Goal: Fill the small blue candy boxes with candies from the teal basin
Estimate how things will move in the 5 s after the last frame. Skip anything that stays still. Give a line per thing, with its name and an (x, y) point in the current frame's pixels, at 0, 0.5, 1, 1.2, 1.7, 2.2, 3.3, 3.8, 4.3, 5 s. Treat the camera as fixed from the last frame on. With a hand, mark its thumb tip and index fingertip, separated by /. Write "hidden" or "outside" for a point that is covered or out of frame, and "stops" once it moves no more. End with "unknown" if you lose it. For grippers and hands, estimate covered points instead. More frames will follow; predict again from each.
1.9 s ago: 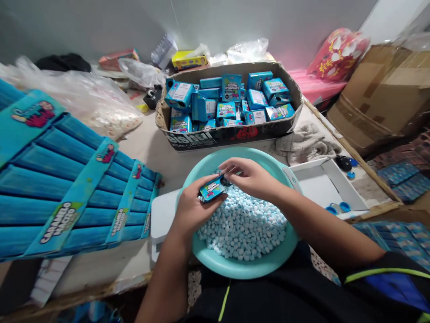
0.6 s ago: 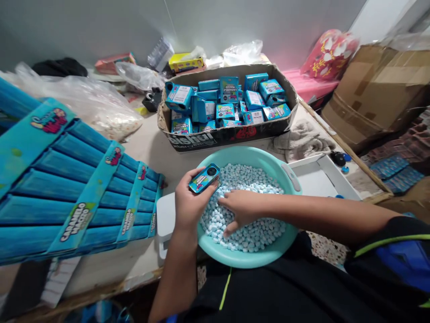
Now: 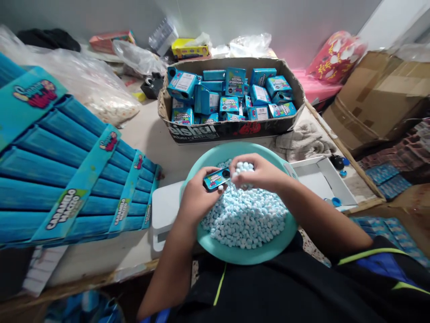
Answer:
small blue candy box: (217, 179) (226, 186) (223, 186) (215, 184) (214, 180) (211, 181) hidden (162, 208) stops
left hand: (225, 186)/(221, 172) (236, 192)/(231, 176) (235, 191)/(227, 172) (226, 186)/(220, 170) (223, 184)/(215, 168) (224, 185)/(214, 168) unknown
right hand: (230, 180)/(232, 178) (230, 158)/(234, 156) (238, 159)/(230, 167) (223, 186)/(219, 171) (229, 181)/(225, 181) (226, 180)/(219, 179) unknown

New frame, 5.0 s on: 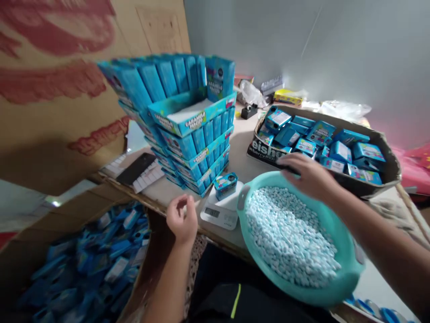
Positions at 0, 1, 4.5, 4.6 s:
small blue candy box: (226, 186) (203, 70) hidden hidden
left hand: (189, 198)/(184, 197) (190, 124)/(187, 127) (303, 202)/(286, 170) unknown
right hand: (282, 172)/(274, 162) (195, 66)/(206, 53) (291, 205)/(289, 200) (286, 221)/(289, 208)

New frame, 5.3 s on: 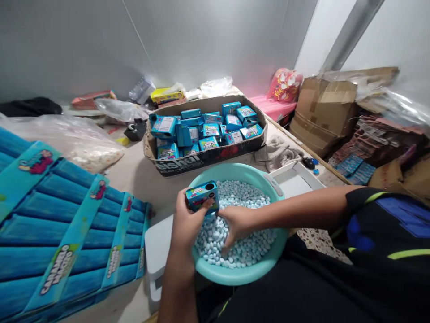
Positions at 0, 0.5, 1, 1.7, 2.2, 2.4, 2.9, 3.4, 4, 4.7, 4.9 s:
small blue candy box: (203, 196) (203, 196) (211, 205) (215, 204) (214, 204) (213, 205) (214, 204) (206, 206) stops
left hand: (212, 197)/(196, 189) (213, 201)/(197, 194) (223, 210)/(209, 198) (224, 210)/(214, 197) (224, 210)/(213, 197) (224, 209)/(213, 197) (223, 210)/(212, 198) (218, 206)/(207, 196) (213, 203)/(198, 197) (214, 205)/(201, 197) (215, 207)/(203, 199)
right hand: (225, 257)/(214, 222) (228, 233)/(221, 224) (211, 190)/(218, 179) (213, 181)/(221, 178) (215, 181)/(220, 179) (219, 179)/(219, 180) (222, 179)/(218, 188) (213, 206)/(206, 203) (211, 194)/(208, 192) (214, 191)/(211, 195) (213, 193)/(210, 197)

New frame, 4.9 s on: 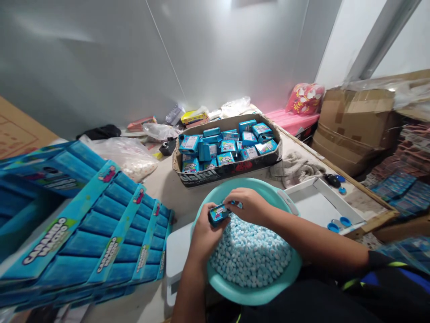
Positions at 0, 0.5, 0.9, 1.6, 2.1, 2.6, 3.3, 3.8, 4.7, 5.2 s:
small blue candy box: (219, 214) (218, 216) (218, 214) (217, 213) (208, 209) (208, 208) (217, 211) (227, 217) (231, 216) (223, 214)
left hand: (228, 218)/(218, 209) (229, 219)/(219, 210) (228, 219)/(217, 207) (228, 216)/(215, 207) (216, 208)/(201, 205) (214, 208)/(200, 205) (227, 215)/(215, 206) (237, 222)/(227, 210) (239, 222)/(232, 207) (232, 216)/(223, 203)
right hand: (227, 205)/(224, 208) (226, 211)/(221, 216) (229, 210)/(215, 210) (231, 199)/(223, 196) (229, 257)/(231, 225) (233, 268)/(229, 242) (230, 204)/(230, 204) (234, 185)/(236, 188) (238, 185)/(239, 200) (226, 206)/(228, 213)

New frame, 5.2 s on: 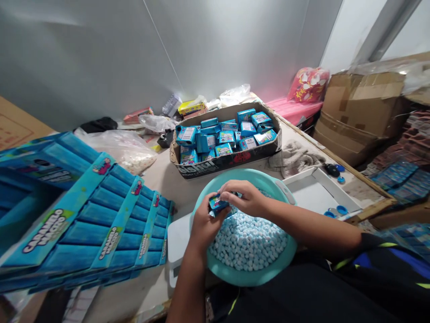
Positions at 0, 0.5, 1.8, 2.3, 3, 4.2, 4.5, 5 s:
small blue candy box: (219, 205) (213, 201) (221, 207) (201, 219) (174, 236) (182, 234) (182, 234) (169, 237)
right hand: (220, 197)/(223, 204) (229, 191)/(224, 194) (225, 197)/(230, 207) (233, 212)/(230, 207) (249, 252)/(245, 242) (238, 238)/(239, 238) (239, 235)/(235, 219) (240, 242)/(228, 211)

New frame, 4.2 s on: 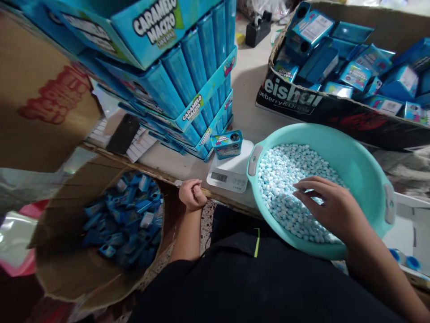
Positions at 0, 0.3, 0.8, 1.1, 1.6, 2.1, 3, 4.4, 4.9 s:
small blue candy box: (227, 144) (227, 144) (222, 138) (255, 147) (257, 146) (255, 140) (234, 149) stops
left hand: (197, 186)/(196, 182) (205, 178)/(201, 170) (238, 144)/(220, 124) (249, 151)/(273, 135) (250, 148)/(270, 137) (251, 148)/(261, 134) (187, 177)/(197, 178) (182, 162)/(168, 158) (186, 166)/(178, 158)
right hand: (296, 191)/(291, 190) (294, 188)/(295, 172) (292, 194)/(298, 160) (293, 199)/(299, 162) (291, 200)/(291, 168) (289, 200)/(283, 182) (291, 199)/(281, 196) (286, 164)/(280, 168) (244, 147)/(239, 149)

